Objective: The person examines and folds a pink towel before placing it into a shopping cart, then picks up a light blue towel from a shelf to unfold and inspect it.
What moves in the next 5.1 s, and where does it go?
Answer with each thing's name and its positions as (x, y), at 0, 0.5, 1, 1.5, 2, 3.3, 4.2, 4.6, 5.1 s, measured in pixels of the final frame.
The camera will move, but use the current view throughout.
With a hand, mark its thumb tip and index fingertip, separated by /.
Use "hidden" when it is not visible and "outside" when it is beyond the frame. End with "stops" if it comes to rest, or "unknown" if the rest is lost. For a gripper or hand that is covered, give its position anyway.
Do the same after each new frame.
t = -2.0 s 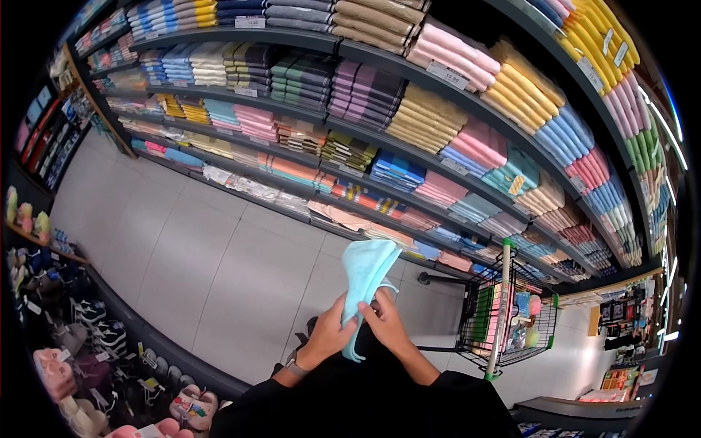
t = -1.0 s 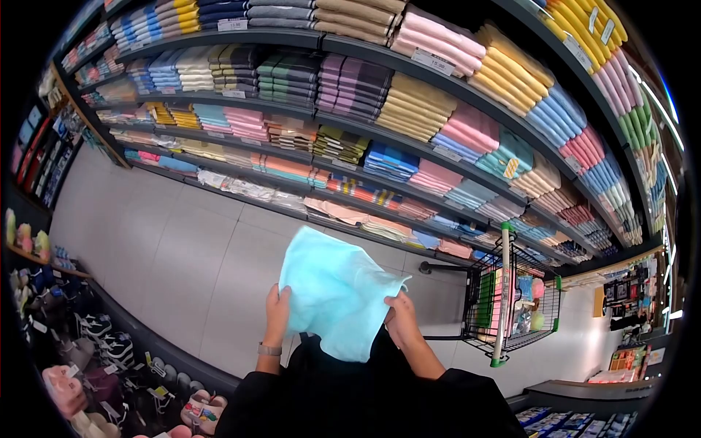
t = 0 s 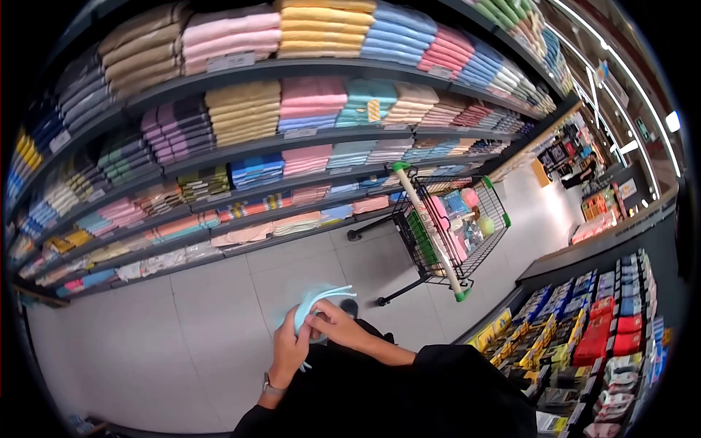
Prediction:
light blue towel: (311, 304) (408, 296) (481, 303) (481, 304) (463, 304) (367, 282) (380, 277) (378, 274) (391, 282)
left hand: (305, 322)/(302, 307) (403, 303)/(398, 302) (477, 308)/(467, 309) (473, 304)/(462, 311) (461, 313)/(457, 311) (315, 305)/(316, 300) (223, 351)/(222, 342) (261, 351)/(258, 343) (287, 340)/(288, 332)
right hand: (307, 320)/(305, 317) (411, 298)/(403, 304) (483, 302)/(475, 310) (487, 305)/(482, 313) (461, 312)/(457, 317) (403, 276)/(395, 275) (461, 218)/(453, 212) (452, 237)/(438, 230) (449, 230)/(437, 222)

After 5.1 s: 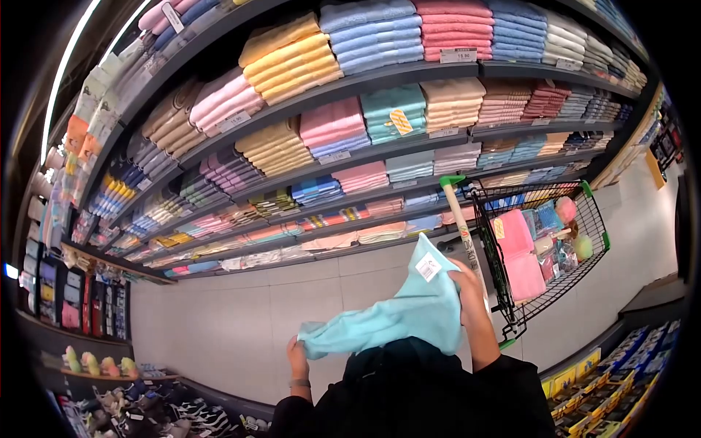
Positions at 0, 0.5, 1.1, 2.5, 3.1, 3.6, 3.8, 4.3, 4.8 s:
light blue towel: (392, 318) (380, 316) (371, 318) (367, 325) (334, 307) (332, 313) (343, 317) (341, 313) (359, 311)
left hand: (301, 343)/(305, 337) (294, 332)/(298, 320) (296, 325)/(299, 316) (336, 336)/(346, 327) (323, 340)/(327, 326) (335, 338)/(333, 319) (344, 332)/(340, 310) (345, 334)/(346, 317) (357, 342)/(354, 326)
right hand: (451, 275)/(442, 261) (439, 274)/(428, 268) (428, 281)/(412, 277) (334, 376)/(318, 369) (353, 357)/(344, 351) (366, 335)/(359, 317) (361, 333)/(358, 315) (363, 324)/(364, 311) (363, 315)/(361, 306)

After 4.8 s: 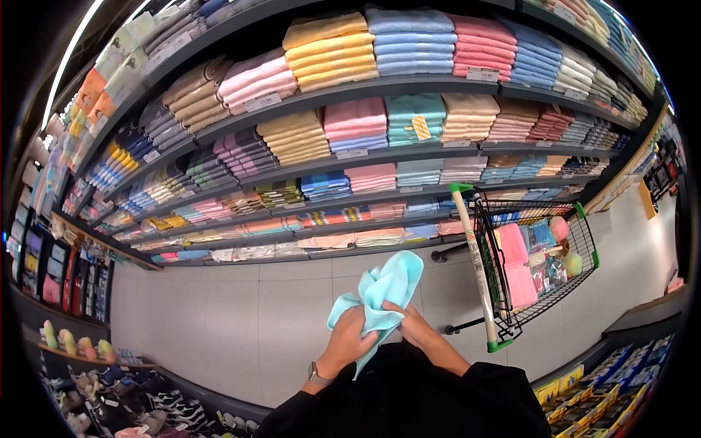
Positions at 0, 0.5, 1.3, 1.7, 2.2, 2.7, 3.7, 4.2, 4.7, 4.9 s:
light blue towel: (379, 298) (365, 292) (305, 287) (264, 298) (256, 274) (208, 239) (184, 242) (179, 249) (194, 231) (199, 236)
left hand: (376, 329)/(374, 312) (343, 318)/(342, 305) (302, 313)/(293, 298) (229, 315)/(228, 308) (235, 309)/(231, 300) (165, 276)/(162, 266) (131, 265)/(131, 261) (133, 277)/(137, 274) (161, 260)/(164, 256) (185, 254)/(186, 242)
right hand: (384, 302)/(378, 295) (376, 302)/(370, 295) (312, 309)/(310, 299) (312, 290)/(303, 280) (269, 229)/(262, 224) (256, 212)/(252, 210) (242, 201)/(248, 205) (212, 194)/(213, 199) (220, 206)/(220, 209) (207, 222)/(208, 226)

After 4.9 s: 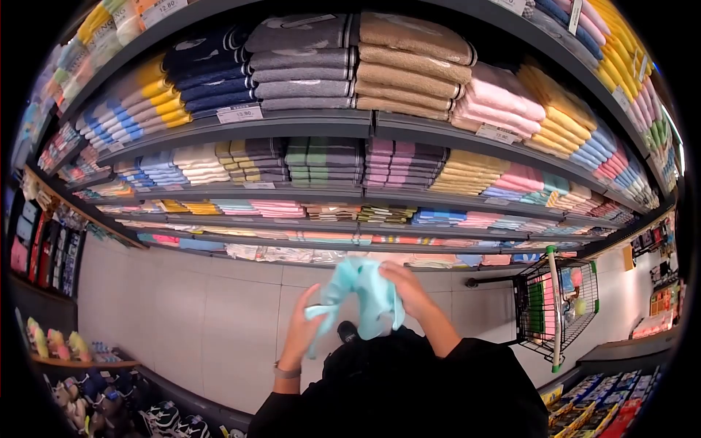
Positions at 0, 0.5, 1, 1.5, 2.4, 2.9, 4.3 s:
light blue towel: (359, 287) (404, 318) (462, 334) (472, 316) (451, 314) (435, 322) (436, 342)
left hand: (325, 312)/(318, 289) (391, 309)/(391, 300) (448, 329)/(446, 319) (393, 331)/(388, 323) (287, 352)/(296, 349) (257, 355)/(266, 349) (435, 351)/(441, 339)
right hand: (382, 269)/(373, 272) (435, 296)/(418, 298) (479, 327)/(464, 324) (527, 286)/(519, 281) (528, 273)/(522, 272) (523, 282)/(514, 282) (445, 334)/(429, 335)

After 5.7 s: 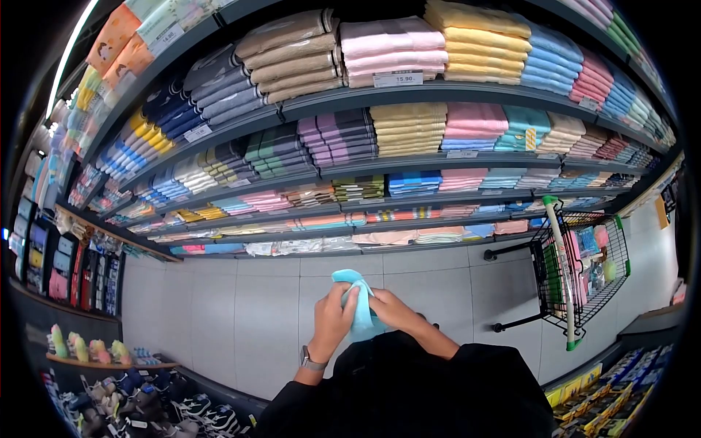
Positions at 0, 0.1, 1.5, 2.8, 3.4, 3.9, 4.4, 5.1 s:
light blue towel: (360, 304) (359, 304) (367, 293) (381, 307) (377, 311) (366, 314) (364, 329) (323, 325)
left hand: (357, 292)/(352, 289) (356, 290)/(349, 288) (366, 302)/(359, 281) (333, 329)/(323, 318) (318, 328)/(310, 325) (346, 335)/(334, 309) (340, 314)/(338, 311) (272, 326)/(277, 324)
right hand: (361, 296)/(352, 300) (364, 296)/(354, 302) (381, 286)/(373, 287) (421, 264)/(415, 258) (415, 270)/(414, 270) (366, 294)/(363, 298) (358, 317)/(356, 314) (372, 302)/(367, 303)

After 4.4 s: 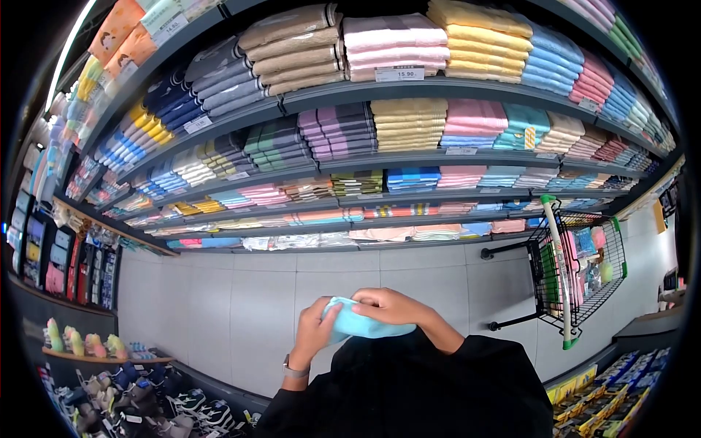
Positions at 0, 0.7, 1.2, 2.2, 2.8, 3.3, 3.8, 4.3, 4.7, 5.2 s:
light blue towel: (361, 322) (320, 318) (328, 317) (332, 334) (318, 332) (325, 290) (417, 305) (374, 316) (371, 316) (382, 300)
left hand: (338, 307)/(335, 304) (269, 317)/(274, 315) (256, 319)/(263, 318) (280, 355)/(283, 350) (247, 337)/(255, 332) (250, 298)/(257, 298) (329, 295)/(327, 282) (353, 300)/(350, 297) (354, 308)/(352, 303) (357, 299)/(356, 298)
right hand: (356, 309)/(353, 307) (369, 296)/(364, 297) (394, 276)/(384, 269) (353, 282)/(338, 284) (364, 282)/(358, 279) (397, 268)/(395, 261) (368, 303)/(366, 295) (372, 300)/(366, 307) (366, 300)/(365, 308) (368, 303)/(370, 301)

